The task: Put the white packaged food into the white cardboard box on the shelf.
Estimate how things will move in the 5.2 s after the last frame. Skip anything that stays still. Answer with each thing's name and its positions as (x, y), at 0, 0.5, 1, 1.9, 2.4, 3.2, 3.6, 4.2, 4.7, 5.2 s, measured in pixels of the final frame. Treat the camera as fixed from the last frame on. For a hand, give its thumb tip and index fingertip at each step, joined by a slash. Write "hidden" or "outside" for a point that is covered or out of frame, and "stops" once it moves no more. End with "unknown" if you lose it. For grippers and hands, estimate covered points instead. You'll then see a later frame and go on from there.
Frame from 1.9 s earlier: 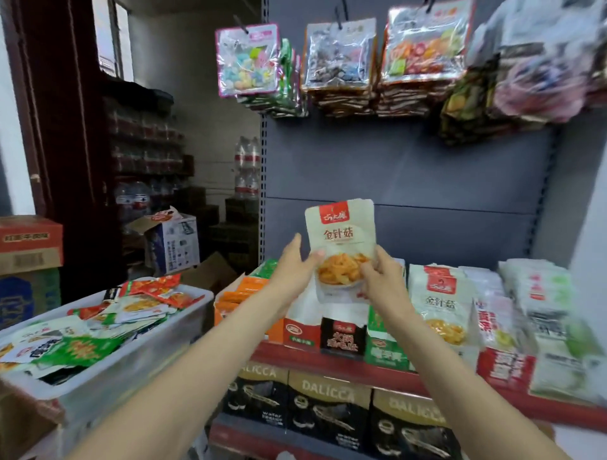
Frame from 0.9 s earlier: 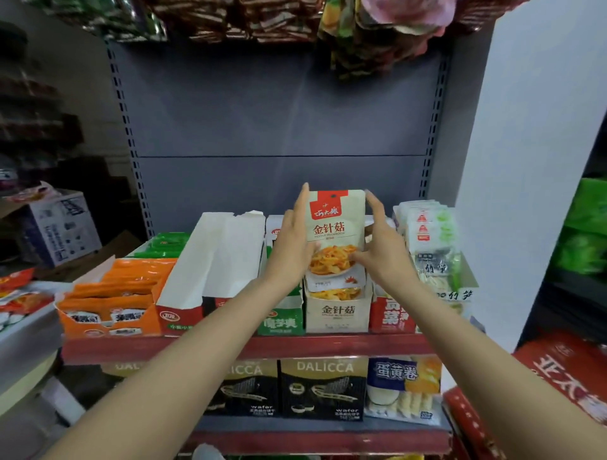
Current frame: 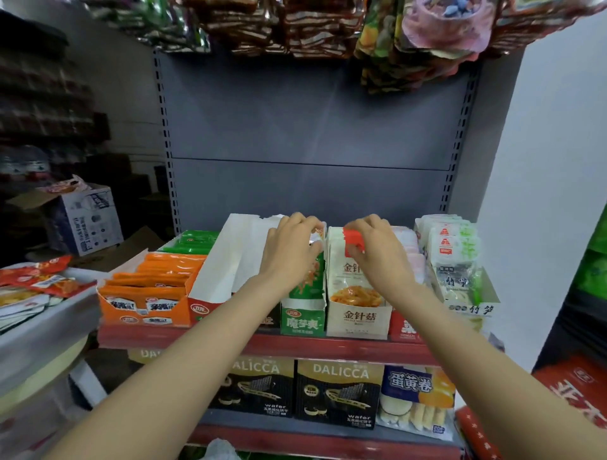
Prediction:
white enoki mushroom pouch: hidden hidden outside outside outside (67, 204) (224, 206) (397, 210) (360, 249) (357, 271)
white enoki mushroom pouch: hidden hidden outside outside outside (42, 247) (210, 229) (364, 231) (358, 265) (357, 279)
left hand: (319, 233)/(323, 218) (11, 281)/(20, 271) outside outside outside (11, 250)/(13, 226) (189, 239)/(195, 243) (338, 240)/(340, 237) (343, 239)/(342, 206) (338, 236)/(339, 228)
right hand: (351, 240)/(346, 224) (76, 274)/(70, 268) outside outside outside (59, 224)/(44, 214) (194, 208)/(206, 215) (379, 214)/(378, 204) (365, 249)/(368, 227) (369, 247)/(368, 233)

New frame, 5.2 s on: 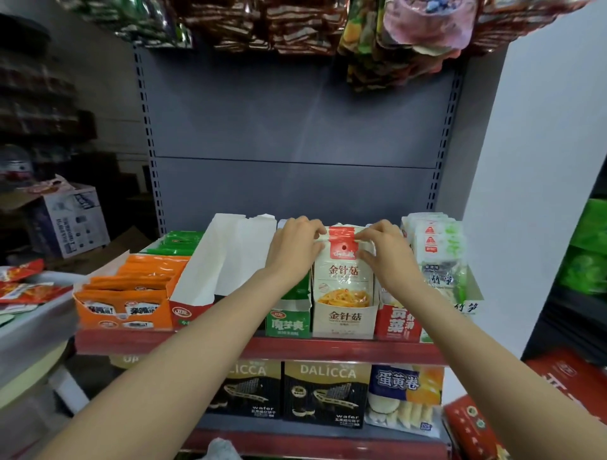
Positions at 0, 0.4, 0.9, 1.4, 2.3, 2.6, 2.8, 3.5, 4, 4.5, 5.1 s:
white enoki mushroom pouch: hidden hidden outside outside outside outside outside (108, 218) (276, 229) (352, 239) (347, 271)
white enoki mushroom pouch: hidden hidden hidden outside outside outside outside (81, 238) (244, 234) (343, 243) (346, 277)
left hand: (324, 236)/(325, 228) (193, 247)/(201, 243) outside outside outside outside outside (66, 202)/(78, 199) (230, 232)/(223, 230) (328, 240)/(316, 236) (334, 280)/(319, 234)
right hand: (356, 246)/(355, 232) (221, 247)/(217, 244) outside outside outside outside outside (130, 234)/(115, 209) (278, 229)/(278, 214) (367, 240)/(366, 227) (357, 271)/(363, 232)

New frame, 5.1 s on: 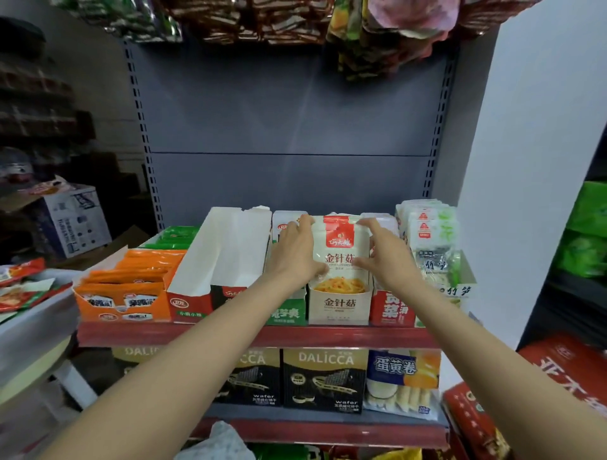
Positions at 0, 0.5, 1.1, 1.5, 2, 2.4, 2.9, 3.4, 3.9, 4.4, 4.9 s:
white enoki mushroom pouch: (340, 264) (326, 269) (326, 269) (326, 269) (326, 269) (326, 269) (326, 269) (326, 269) (326, 269) hidden hidden
white enoki mushroom pouch: outside outside outside outside outside outside (9, 260) (198, 214) (332, 214) (335, 243) (329, 260)
green and white konjac snack packet: outside outside outside outside outside outside (55, 232) (171, 223) (249, 207) (281, 234) (288, 261)
left hand: (329, 268)/(313, 223) (251, 235)/(256, 224) outside outside outside outside (9, 309)/(17, 254) (172, 227)/(182, 220) (252, 218)/(242, 205) (280, 235)/(270, 184) (282, 242)/(285, 214)
right hand: (352, 259)/(357, 220) (274, 241)/(269, 225) outside outside outside outside (56, 239)/(50, 231) (182, 232)/(221, 212) (351, 208)/(348, 197) (353, 236)/(357, 182) (342, 255)/(337, 218)

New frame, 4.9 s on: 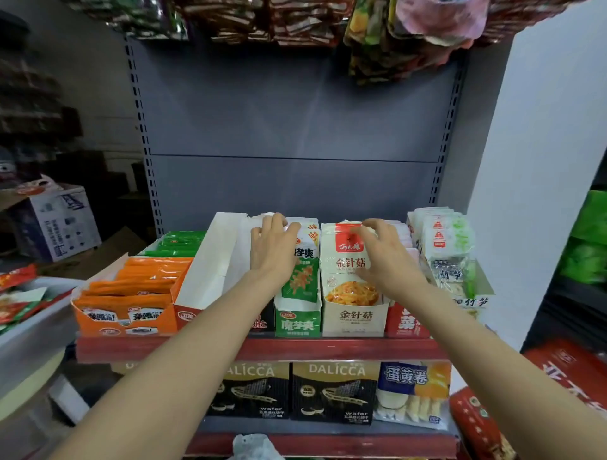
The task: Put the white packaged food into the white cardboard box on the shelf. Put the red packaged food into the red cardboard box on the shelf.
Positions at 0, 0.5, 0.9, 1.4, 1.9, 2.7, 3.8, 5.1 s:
red spicy snack packet: outside outside outside outside outside outside outside (203, 219)
red spicy snack packet: outside outside outside outside outside outside outside (218, 186)
left hand: (293, 251)/(296, 221) (293, 241)/(301, 214) (306, 237)/(303, 219) (301, 240)/(305, 212) (117, 256)/(123, 257) outside outside (212, 209)/(189, 196)
right hand: (357, 265)/(351, 226) (340, 264)/(339, 225) (329, 260)/(332, 229) (329, 257)/(327, 224) (150, 259)/(142, 247) outside outside (223, 157)/(217, 175)

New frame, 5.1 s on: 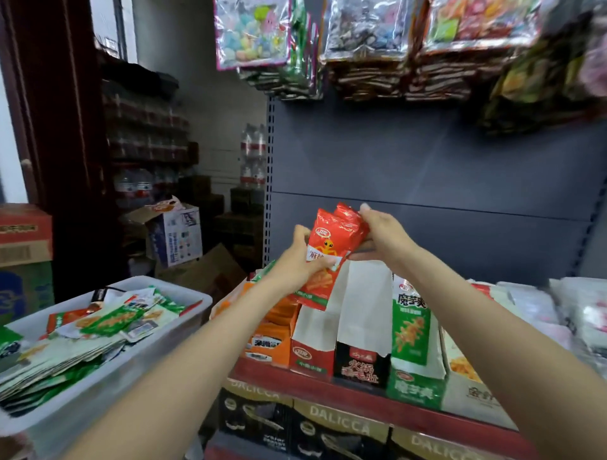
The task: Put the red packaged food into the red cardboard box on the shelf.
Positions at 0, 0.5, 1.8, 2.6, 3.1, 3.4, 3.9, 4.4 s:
red spicy snack packet: (324, 260) (328, 283) (321, 319) stops
red spicy snack packet: (347, 232) (336, 269) (321, 315) hidden hidden hidden hidden hidden
green and white konjac snack packet: (116, 318) (116, 318) hidden (111, 319) (78, 319) (92, 320) (82, 295) (171, 266)
red spicy snack packet: (190, 307) (190, 307) hidden hidden hidden hidden (166, 290) (156, 270)
left hand: (340, 254)/(318, 239) (333, 303)/(327, 275) (114, 308)/(124, 302) (116, 341)/(107, 316) (76, 308)/(52, 334) (67, 312)/(48, 337) (47, 294)/(56, 291) (134, 319)/(156, 297)
right hand: (355, 207)/(346, 221) (333, 263)/(337, 242) (155, 316)/(155, 300) (117, 350)/(134, 335) (191, 314)/(182, 323) (181, 310)/(177, 299) (163, 251)/(163, 254) (202, 244)/(190, 246)

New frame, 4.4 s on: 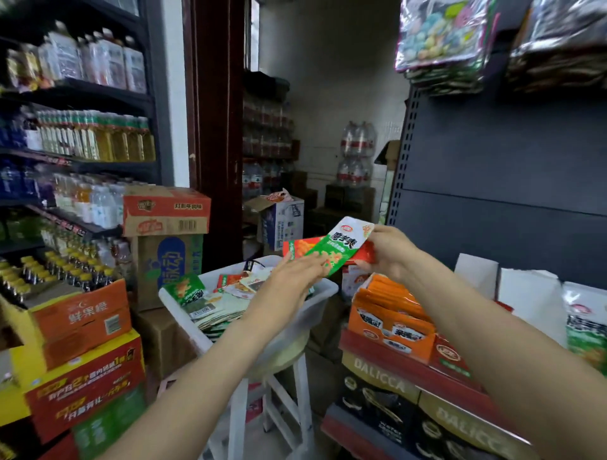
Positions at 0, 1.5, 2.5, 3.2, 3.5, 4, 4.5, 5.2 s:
red spicy snack packet: (473, 324) (473, 324) (466, 325) (464, 335) (470, 336) (456, 345) (465, 329) (479, 312)
green and white konjac snack packet: (336, 248) (598, 351) (587, 365) stops
red spicy snack packet: (318, 250) (514, 258) (540, 285) (527, 323) (531, 328) (523, 300) (544, 285) (481, 275)
left hand: (308, 288)/(325, 273) (508, 243)/(504, 244) (476, 322)/(479, 282) (473, 316)/(479, 302) (477, 311)/(488, 300) (465, 335)/(470, 316) (478, 304)/(478, 298) (468, 288)/(468, 285)
right hand: (361, 232)/(352, 233) outside (548, 267)/(566, 250) (545, 287)/(531, 283) (552, 286)/(540, 285) (531, 249)/(517, 251) (554, 240)/(543, 245) (490, 234)/(478, 237)

